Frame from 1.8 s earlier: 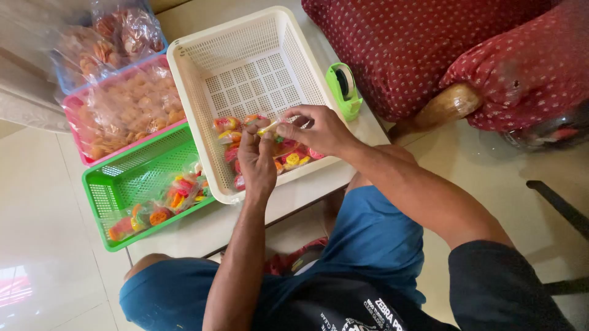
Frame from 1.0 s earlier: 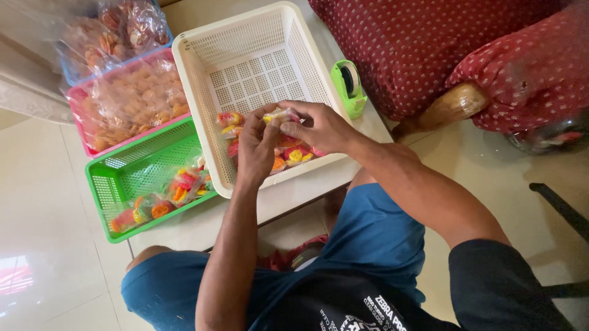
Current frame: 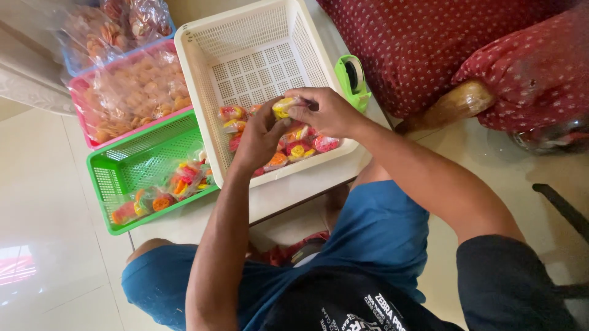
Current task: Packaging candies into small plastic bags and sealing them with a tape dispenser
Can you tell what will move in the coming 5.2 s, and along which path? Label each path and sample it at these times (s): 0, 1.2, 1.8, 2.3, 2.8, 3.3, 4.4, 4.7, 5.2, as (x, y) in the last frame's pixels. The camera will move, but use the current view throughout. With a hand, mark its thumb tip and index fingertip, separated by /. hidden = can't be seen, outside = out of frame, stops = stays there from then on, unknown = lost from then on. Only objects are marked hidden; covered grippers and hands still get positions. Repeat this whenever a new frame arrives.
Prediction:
small clear bag of candies with yellow top: (289, 107) (285, 116) (279, 119) stops
left hand: (293, 123)/(286, 95) (287, 124)/(281, 111) (280, 129)/(275, 115) (278, 128)/(273, 111) (280, 130)/(271, 111) (272, 133)/(266, 108) (150, 171)/(146, 161) (153, 172)/(152, 166) (149, 170)/(158, 171)
right hand: (291, 113)/(284, 96) (292, 123)/(284, 112) (283, 124)/(278, 114) (286, 128)/(278, 115) (284, 128)/(278, 114) (278, 135)/(269, 102) (158, 159)/(159, 153) (157, 167)/(163, 164) (160, 159)/(169, 165)

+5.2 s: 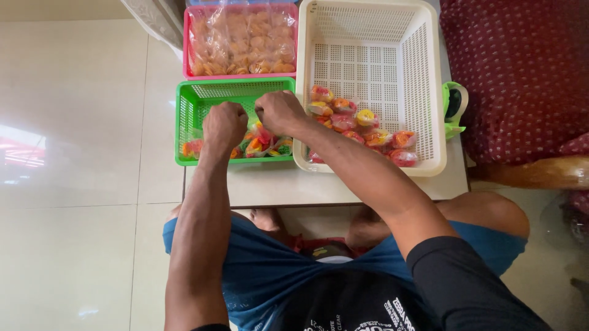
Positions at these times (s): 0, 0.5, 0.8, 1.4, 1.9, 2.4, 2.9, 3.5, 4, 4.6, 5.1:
small clear bag of red, orange and yellow candies: (262, 134) (253, 106) (272, 82) (362, 92) (367, 126) (372, 123) (363, 110) (365, 86) (370, 66) (367, 81) (370, 83)
left hand: (242, 119)/(246, 122) (237, 90)/(239, 88) (256, 56)/(251, 57) (353, 68)/(354, 75) (380, 107)/(385, 105) (376, 107)/(367, 103) (370, 94)/(373, 89) (378, 60)/(384, 56) (394, 46)/(389, 35) (374, 39)/(381, 46) (382, 61)/(386, 63)
right hand: (259, 113)/(263, 121) (256, 89)/(256, 97) (278, 54)/(289, 68) (390, 65)/(399, 76) (392, 116)/(400, 106) (397, 107)/(392, 109) (401, 90)/(393, 91) (366, 103)/(369, 68) (379, 66)/(379, 48) (370, 89)/(371, 75) (370, 94)/(377, 76)

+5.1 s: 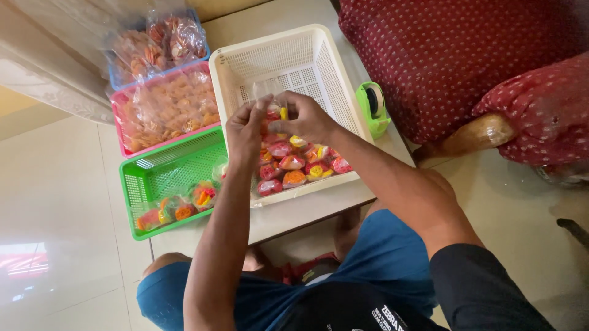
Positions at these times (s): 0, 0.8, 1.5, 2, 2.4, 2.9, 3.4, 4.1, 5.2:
small clear bag of red, orange and yellow candies: (274, 114) (273, 123) (279, 138) (276, 125) (278, 129) (279, 135) (282, 136) (278, 137) (280, 140)
left hand: (261, 100)/(267, 99) (253, 105)/(267, 115) (265, 115)/(273, 134) (252, 103)/(267, 118) (253, 104)/(274, 106) (257, 101)/(266, 103) (274, 110)/(274, 113) (271, 103)/(272, 111) (267, 106)/(269, 108)
right hand: (268, 128)/(271, 109) (299, 76)/(290, 100) (283, 113)/(295, 120) (281, 122)/(285, 118) (274, 112)/(272, 114) (277, 110)/(275, 119) (280, 111)/(277, 121) (276, 117)/(277, 115) (273, 124)/(270, 119)

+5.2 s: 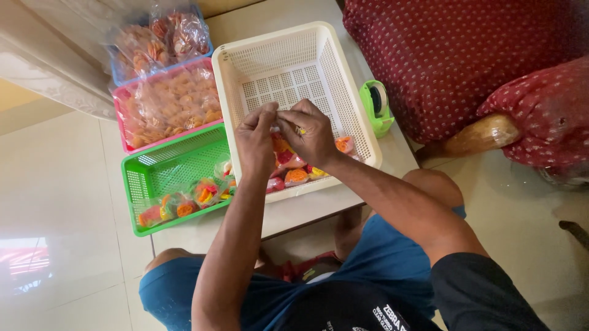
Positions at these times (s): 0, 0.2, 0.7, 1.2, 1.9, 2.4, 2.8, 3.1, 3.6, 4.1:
small clear bag of red, orange and yellow candies: (284, 138) (282, 138) (278, 140) (280, 138) (287, 142) (288, 145) (289, 141) (286, 139) (288, 149) (289, 147)
left hand: (272, 104)/(274, 106) (268, 102)/(269, 104) (274, 107)/(279, 106) (277, 120)/(275, 110) (276, 122)/(273, 125) (274, 125)/(274, 125) (280, 126)/(281, 124) (275, 123)/(273, 115) (287, 132)/(284, 130) (289, 128)/(284, 124)
right hand: (278, 121)/(275, 116) (279, 123)/(276, 118) (275, 118)/(272, 110) (281, 113)/(283, 115) (283, 119)/(283, 118) (276, 121)/(270, 119) (282, 113)/(280, 120) (285, 107)/(283, 117) (283, 114)/(280, 120) (283, 115)/(284, 122)

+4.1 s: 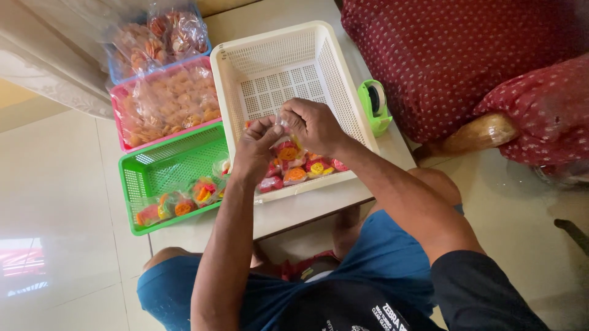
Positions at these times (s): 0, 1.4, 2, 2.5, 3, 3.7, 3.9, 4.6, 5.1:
small clear bag of red, orange and yellow candies: (287, 145) (283, 149) (282, 149) (282, 146) (281, 146) (283, 144) (280, 139) (275, 141) (268, 135)
left hand: (287, 126)/(283, 122) (276, 123)/(272, 118) (268, 130)/(269, 124) (277, 130)/(267, 122) (279, 135)/(265, 117) (287, 150)/(285, 132) (285, 141)/(284, 131) (270, 130)/(275, 127) (265, 124)/(268, 126)
right hand: (282, 112)/(282, 120) (279, 122)/(276, 116) (288, 123)/(276, 123) (280, 132)/(278, 121) (281, 132)/(275, 127) (286, 125)/(281, 122) (284, 124)/(283, 125) (282, 132)/(273, 131) (275, 131)/(268, 123)

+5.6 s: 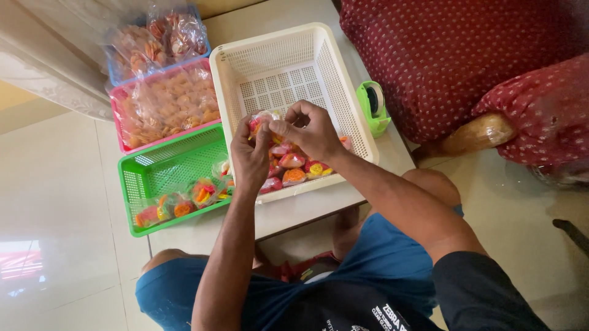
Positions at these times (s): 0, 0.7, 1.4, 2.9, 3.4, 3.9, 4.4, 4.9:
small clear bag of red, orange and yellow candies: (268, 128) (268, 127) (284, 122) (364, 126) (364, 126) (363, 130) stops
left hand: (260, 124)/(258, 113) (260, 124)/(261, 116) (277, 121)/(274, 113) (361, 122)/(357, 119) (360, 123)/(356, 119) stops
right hand: (272, 127)/(285, 123) (275, 122)/(280, 123) (286, 119)/(289, 113) (382, 117)/(379, 118) (383, 115)/(383, 119) (384, 124)/(385, 128) stops

